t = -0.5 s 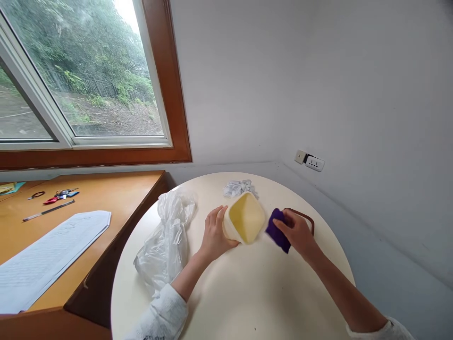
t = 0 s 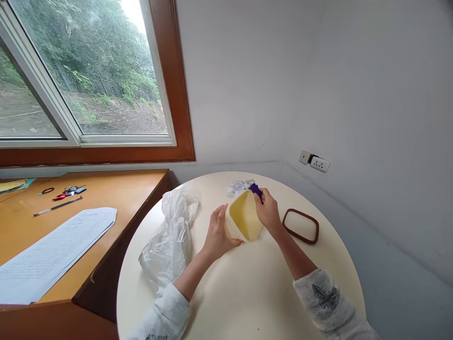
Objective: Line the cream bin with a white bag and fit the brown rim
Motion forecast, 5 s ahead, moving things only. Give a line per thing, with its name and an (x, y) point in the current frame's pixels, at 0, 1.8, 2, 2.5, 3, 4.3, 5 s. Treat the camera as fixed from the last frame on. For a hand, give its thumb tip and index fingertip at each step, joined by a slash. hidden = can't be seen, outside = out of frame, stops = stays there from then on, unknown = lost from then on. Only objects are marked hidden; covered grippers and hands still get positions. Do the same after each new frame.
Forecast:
cream plastic bin: (243, 217) (222, 207) stops
purple cloth: (256, 191) (300, 235) (299, 239) (277, 265) (265, 243) (263, 278) (267, 236)
brown square rim: (301, 226) (301, 224) (302, 225) (273, 240) (258, 257) (251, 252) (252, 260)
left hand: (240, 239)/(228, 205) (233, 220)/(204, 203) (231, 220)/(206, 203) (247, 242)/(243, 233) (247, 243)/(247, 235) (239, 237)/(238, 236) (242, 240)/(240, 239)
right hand: (257, 195)/(254, 193) (296, 233)/(298, 230) (296, 238)/(297, 238) (272, 257)/(271, 260) (264, 236)/(259, 226) (273, 282)/(267, 289) (272, 237)/(264, 235)

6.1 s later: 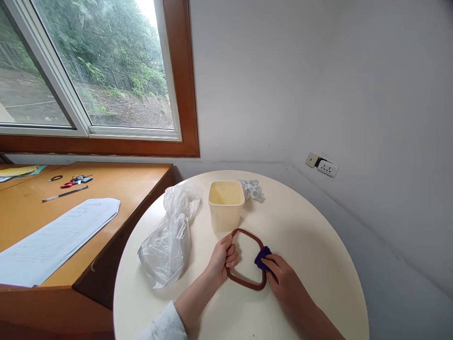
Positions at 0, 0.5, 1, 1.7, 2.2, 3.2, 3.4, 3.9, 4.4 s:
purple cloth: (263, 258) (276, 262) (259, 234) (245, 263) (260, 277) (289, 245) (286, 243) (282, 243) (287, 245)
brown square rim: (246, 259) (244, 254) (249, 257) (249, 257) (258, 252) (279, 242) (281, 245) stops
white plastic bag: (168, 237) (168, 237) (168, 237) (168, 237) (168, 237) (168, 237) (168, 237) (169, 239) (199, 263)
left hand: (234, 234)/(236, 237) (230, 231)/(234, 234) (237, 238)/(238, 233) (235, 247)/(237, 232) (238, 240)/(238, 231) (240, 251)/(241, 245) (239, 251)/(241, 248) (191, 228)/(184, 213) (199, 238)/(198, 223)
right hand: (271, 270)/(260, 261) (273, 250)/(268, 252) (258, 228)/(253, 226) (243, 260)/(239, 266) (257, 275)/(255, 279) (287, 226)/(285, 222) (287, 231)/(286, 223) (280, 235)/(274, 232) (208, 276)/(214, 236)

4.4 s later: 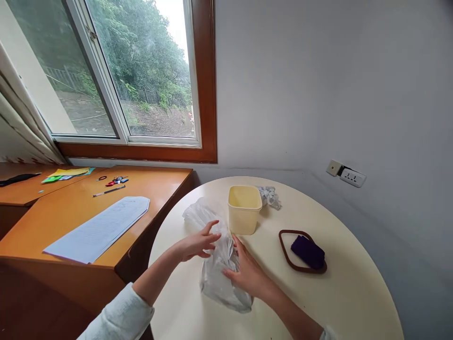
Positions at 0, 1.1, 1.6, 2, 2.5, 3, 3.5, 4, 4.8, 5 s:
white plastic bag: (219, 259) (231, 248) (225, 250) (231, 245) (235, 254) (241, 235) (284, 166) (273, 178) (256, 184) (257, 177)
left hand: (222, 233)/(220, 221) (208, 235)/(211, 236) (205, 265)/(208, 251) (204, 250)/(202, 255) (229, 265)/(222, 267) (204, 232)/(206, 233) (251, 180)/(249, 172) (257, 198)/(254, 182) (250, 182)/(246, 185) (250, 180)/(249, 181)
right hand: (228, 270)/(234, 235) (245, 251)/(246, 226) (265, 252)/(250, 233) (295, 244)/(279, 229) (235, 279)/(236, 229) (279, 254)/(272, 251) (317, 167)/(318, 174) (288, 170)/(292, 176) (269, 178)/(259, 167) (273, 173)/(265, 167)

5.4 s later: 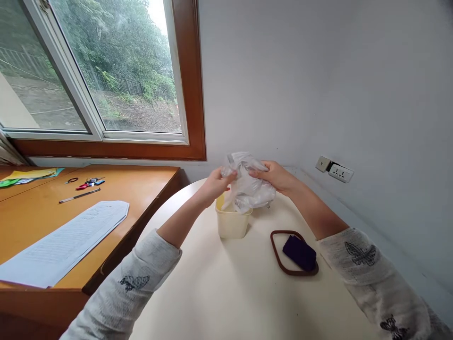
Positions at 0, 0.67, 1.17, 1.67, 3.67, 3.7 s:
cream plastic bin: (233, 218) (233, 218) (233, 218) (233, 218) (240, 239) (240, 239)
white plastic bag: (246, 184) (234, 198) (234, 212) (231, 209) (235, 251) (235, 251)
left hand: (240, 173)/(239, 169) (202, 173)/(205, 174) (204, 189)/(208, 191) (213, 189)/(212, 194) (221, 249)/(218, 208) (218, 239)/(218, 206)
right hand: (251, 171)/(248, 171) (273, 180)/(271, 185) (274, 187)/(270, 191) (258, 192)/(258, 197) unknown

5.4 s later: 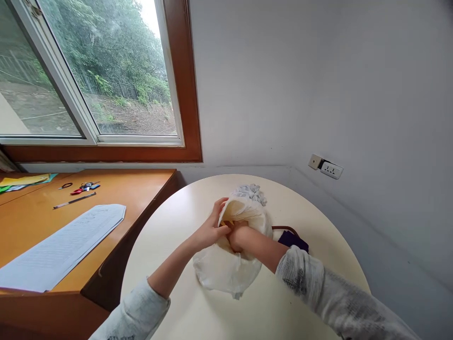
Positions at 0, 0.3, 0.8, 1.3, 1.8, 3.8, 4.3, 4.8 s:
cream plastic bin: (239, 236) (238, 237) (237, 238) (231, 231) (233, 228) (234, 228) stops
white plastic bag: (232, 256) (230, 257) (230, 257) (230, 246) (230, 247) (232, 244) (226, 242) (227, 242)
left hand: (229, 229)/(231, 199) (222, 230)/(228, 198) (224, 230)/(231, 201) (219, 211)/(224, 206) (213, 208)/(213, 225) (218, 242)/(208, 203) (238, 242)/(234, 229) (236, 234)/(232, 226)

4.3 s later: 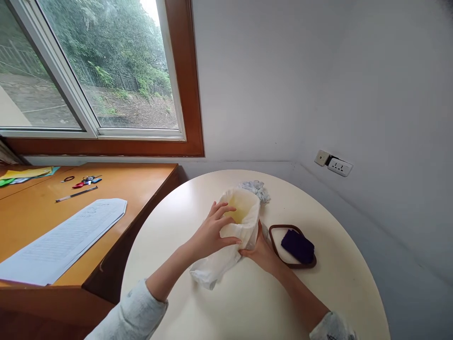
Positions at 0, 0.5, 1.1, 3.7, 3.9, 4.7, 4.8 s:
white plastic bag: (228, 243) (229, 243) (232, 242) (238, 241) (239, 240) (240, 244) (240, 244)
left hand: (241, 243)/(237, 230) (239, 235)/(234, 226) (251, 244)/(238, 240) (234, 253)/(228, 225) (232, 256)/(228, 228) (218, 230)/(222, 219) (220, 230)/(227, 221)
right hand: (240, 252)/(254, 215) (263, 240)/(256, 229) (262, 226)/(253, 232) unknown

